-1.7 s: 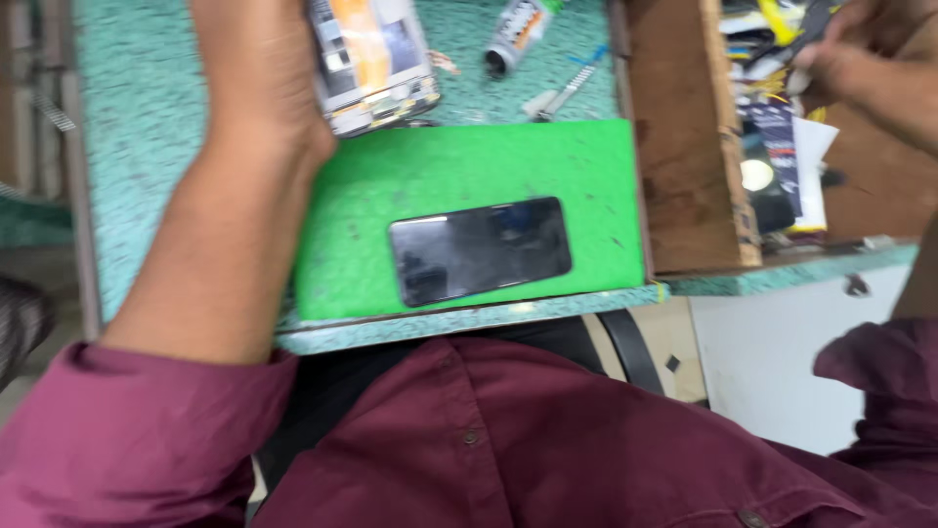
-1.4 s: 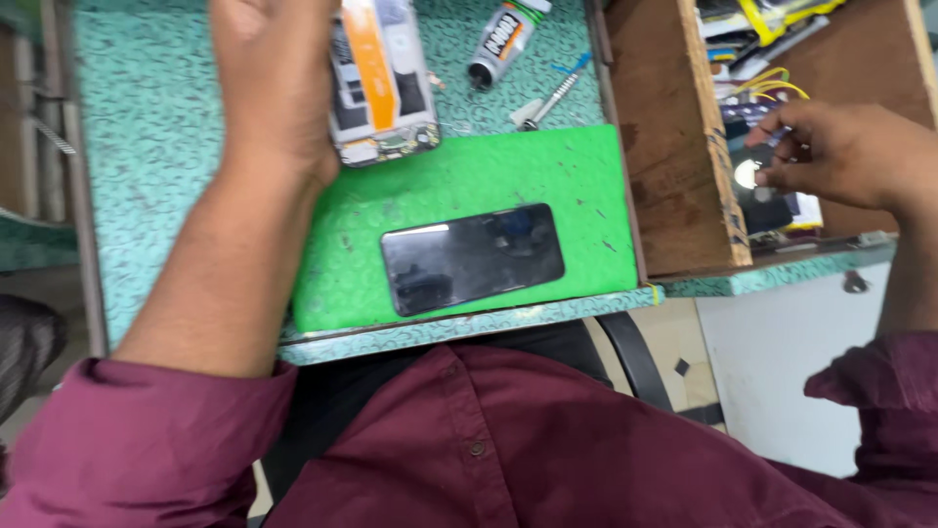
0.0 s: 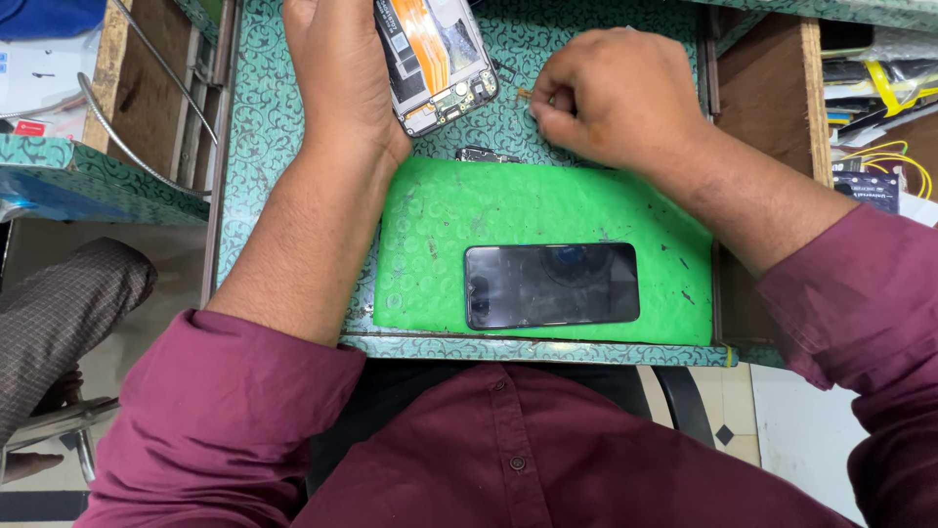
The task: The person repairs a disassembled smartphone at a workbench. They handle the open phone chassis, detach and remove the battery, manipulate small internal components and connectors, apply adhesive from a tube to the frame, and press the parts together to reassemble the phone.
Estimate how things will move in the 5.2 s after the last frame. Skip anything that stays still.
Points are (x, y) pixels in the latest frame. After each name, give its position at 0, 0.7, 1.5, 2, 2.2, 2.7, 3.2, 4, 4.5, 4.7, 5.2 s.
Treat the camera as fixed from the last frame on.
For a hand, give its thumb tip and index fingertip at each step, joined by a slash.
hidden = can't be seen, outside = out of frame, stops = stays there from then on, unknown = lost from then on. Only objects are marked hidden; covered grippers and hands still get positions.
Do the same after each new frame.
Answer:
open phone chassis with orange ribbon cable: (452, 42) (546, 79) (579, 122) (577, 135) (577, 141) (574, 143) (574, 148) (575, 193) (579, 190) (581, 171) (674, 87)
small gold flex cable: (525, 95) (668, 1) outside (646, 18) (626, 73) (560, 110) hidden hidden hidden hidden (423, 73)
right hand: (538, 110)/(548, 103) (694, 21)/(691, 26) (730, 8)/(731, 13) (702, 32)/(711, 20) (665, 61)/(682, 50) (610, 116)/(615, 101) (632, 94)/(643, 77) (621, 122)/(630, 104) (639, 106)/(626, 80) (633, 132)/(606, 96) (726, 68)/(727, 46)

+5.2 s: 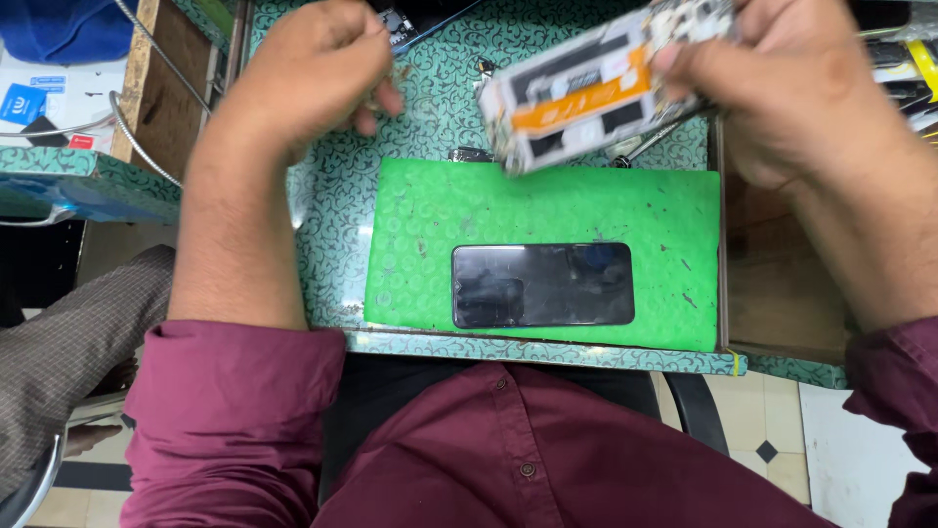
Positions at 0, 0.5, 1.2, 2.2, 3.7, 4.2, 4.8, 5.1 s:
open phone chassis with orange ribbon cable: (616, 81) (674, 58) (652, 123) (613, 194) (626, 233) (630, 252) stops
small gold flex cable: (400, 76) (399, 118) stops
narrow black speaker module: (472, 154) (472, 154) (485, 159) (469, 115) (358, 223) (340, 229) stops
left hand: (383, 47)/(391, 67) (370, 97)/(346, 100) (464, 156)/(453, 146) (457, 116)/(450, 114) (350, 239)/(358, 228) (325, 264)/(326, 249) (335, 259)/(329, 236) (338, 268)/(335, 241)
right hand: (666, 59)/(666, 36) outside (646, 82)/(647, 64) (594, 180)/(563, 141) (639, 206)/(621, 178) (660, 212)/(624, 186) (691, 199)/(648, 167) (708, 199)/(671, 168)

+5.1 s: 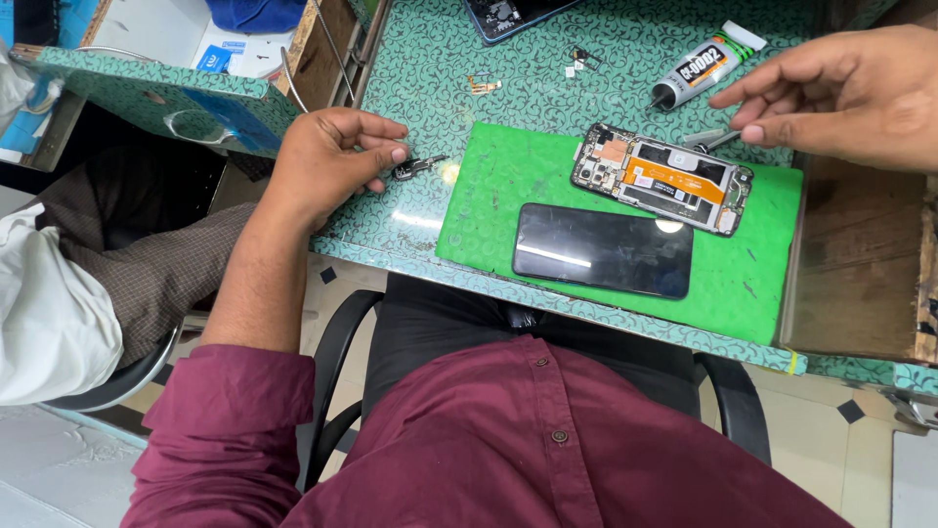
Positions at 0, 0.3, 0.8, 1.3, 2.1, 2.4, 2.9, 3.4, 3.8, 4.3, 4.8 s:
open phone chassis with orange ribbon cable: (663, 180) (663, 180) (663, 180) (661, 175) (647, 200) (647, 222) (624, 229) (608, 236) stops
black smartphone: (602, 251) (602, 251) (600, 251) (520, 242) (499, 206) (501, 194) (491, 180) (350, 108) (324, 118) (307, 114) (310, 116)
blue-edged phone midframe: (516, 12) (516, 12) (516, 12) (516, 12) (516, 12) (516, 12) (516, 12) (516, 12) outside (478, 13) (490, 37)
left hand: (405, 150)/(407, 131) (407, 148)/(412, 123) (578, 294)/(611, 206) (477, 270)/(544, 193) (531, 217)/(489, 107) (538, 226)/(499, 113) (514, 229)/(449, 83) (354, 159)/(244, 31) (307, 165)/(193, 50) (288, 156)/(171, 53) (300, 160)/(186, 52)
right hand: (746, 135)/(715, 106) (745, 133)/(713, 102) (722, 150)/(698, 118) (700, 186)/(678, 131) (656, 242)/(641, 145) (656, 264)/(633, 170) (628, 272)/(601, 176) (589, 159)/(584, 131) (444, 27)/(428, 4) (395, 37)/(410, 26) (421, 59)/(425, 45)

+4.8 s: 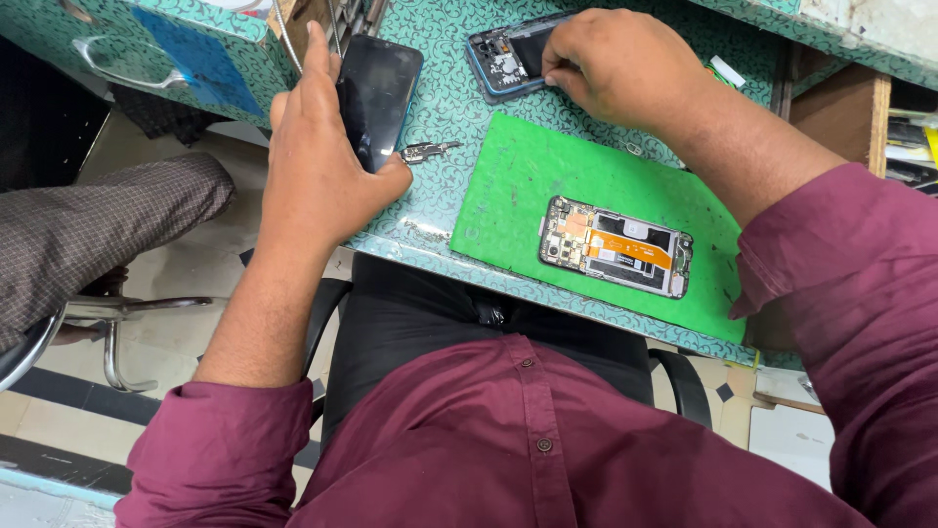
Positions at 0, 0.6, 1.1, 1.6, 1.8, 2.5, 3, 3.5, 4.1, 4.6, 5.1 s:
black smartphone: (375, 107) (386, 110) (387, 113) (388, 116) (404, 119) (472, 132) (512, 156) stops
blue-edged phone midframe: (539, 50) (536, 29) (530, 42) (577, 32) (624, 53) (698, 116) (693, 172) (687, 194) (685, 194) (687, 206) (708, 198)
grey phone back cover: (506, 95) (535, 63) stops
small black camera lens cover: hidden hidden hidden hidden hidden hidden hidden (645, 204) (644, 201) (624, 202) (565, 181)
left hand: (391, 161)/(302, 24) (399, 168)/(318, 31) (401, 169)/(322, 34) (405, 173)/(330, 42) (414, 176)/(355, 39) (481, 181)/(437, 57) (570, 177)/(598, 78) (669, 203)/(701, 132) (676, 221)/(696, 179) (666, 224)/(683, 180) (600, 204)/(606, 163)
right hand: (542, 76)/(548, 62) (541, 54)/(554, 48) (539, 53)/(548, 43) (618, 48)/(633, 38) (689, 85)/(701, 80) (788, 138)/(799, 126) (797, 164)/(803, 160) (774, 169)/(765, 164) (759, 171)/(734, 158) (757, 177)/(733, 170) (774, 168)/(752, 154)

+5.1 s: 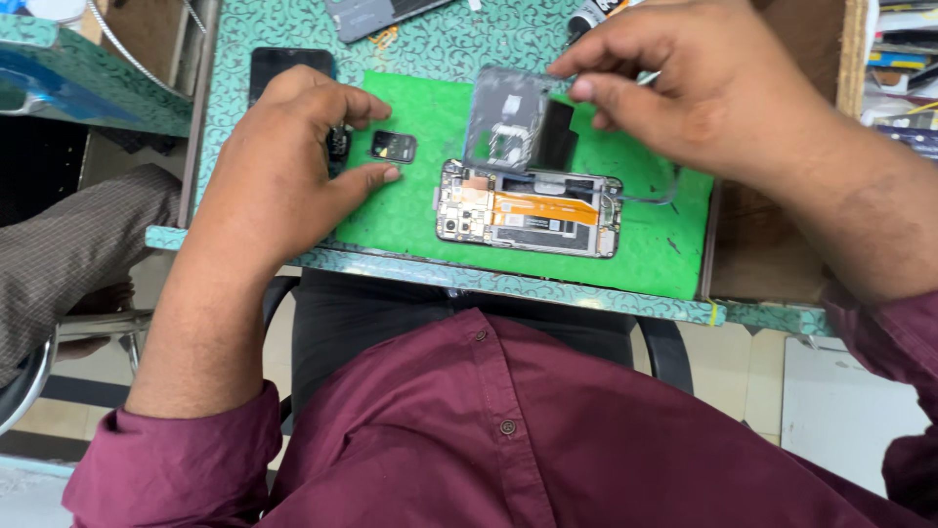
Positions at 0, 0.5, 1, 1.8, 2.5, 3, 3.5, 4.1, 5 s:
narrow black speaker module: (339, 144) (339, 144) (341, 122) (346, 124) (330, 104) (403, 110) (496, 131) (514, 120) (533, 123)
blue-edged phone midframe: (564, 135) (594, 114) (586, 144) (584, 147) (563, 123) (555, 86) stops
left hand: (383, 171)/(370, 118) (321, 166)/(317, 89) (319, 153)/(314, 71) (304, 142)/(324, 68) (264, 110)/(264, 45) (330, 122)/(337, 27) (439, 136)/(463, 41) (483, 98)/(500, 91) (432, 40)/(438, 24)
right hand: (586, 85)/(559, 70) (597, 68)/(578, 58) (586, 107)/(576, 87) (621, 110)/(603, 76) (608, 87)/(600, 69) (578, 76)/(568, 46) (555, 108)/(531, 98) (561, 97)/(547, 94) (596, 95)/(578, 86)

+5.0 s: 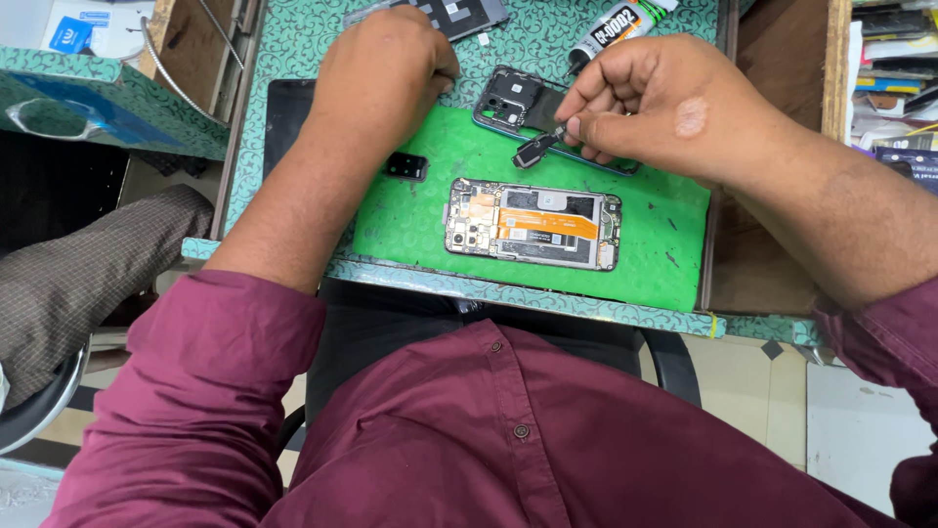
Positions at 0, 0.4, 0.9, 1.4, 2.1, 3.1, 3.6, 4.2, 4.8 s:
narrow black speaker module: (539, 147) (566, 126) (625, 230) (615, 235) (612, 225) (614, 209) (609, 212) (598, 204) hidden
left hand: (445, 84)/(450, 71) (461, 90)/(466, 75) (547, 273)/(576, 215) (564, 272)/(592, 238) (562, 248)/(612, 238) (586, 247)/(610, 225) (587, 250)/(609, 232) (577, 239)/(594, 221) (578, 239)/(603, 207)
right hand: (584, 130)/(569, 122) (602, 103)/(594, 105) (641, 203)/(628, 198) (620, 208)/(610, 200) (621, 217)/(611, 181) (617, 172)/(640, 138) (615, 188)/(629, 164) (604, 184)/(613, 164) (596, 168)/(627, 152)

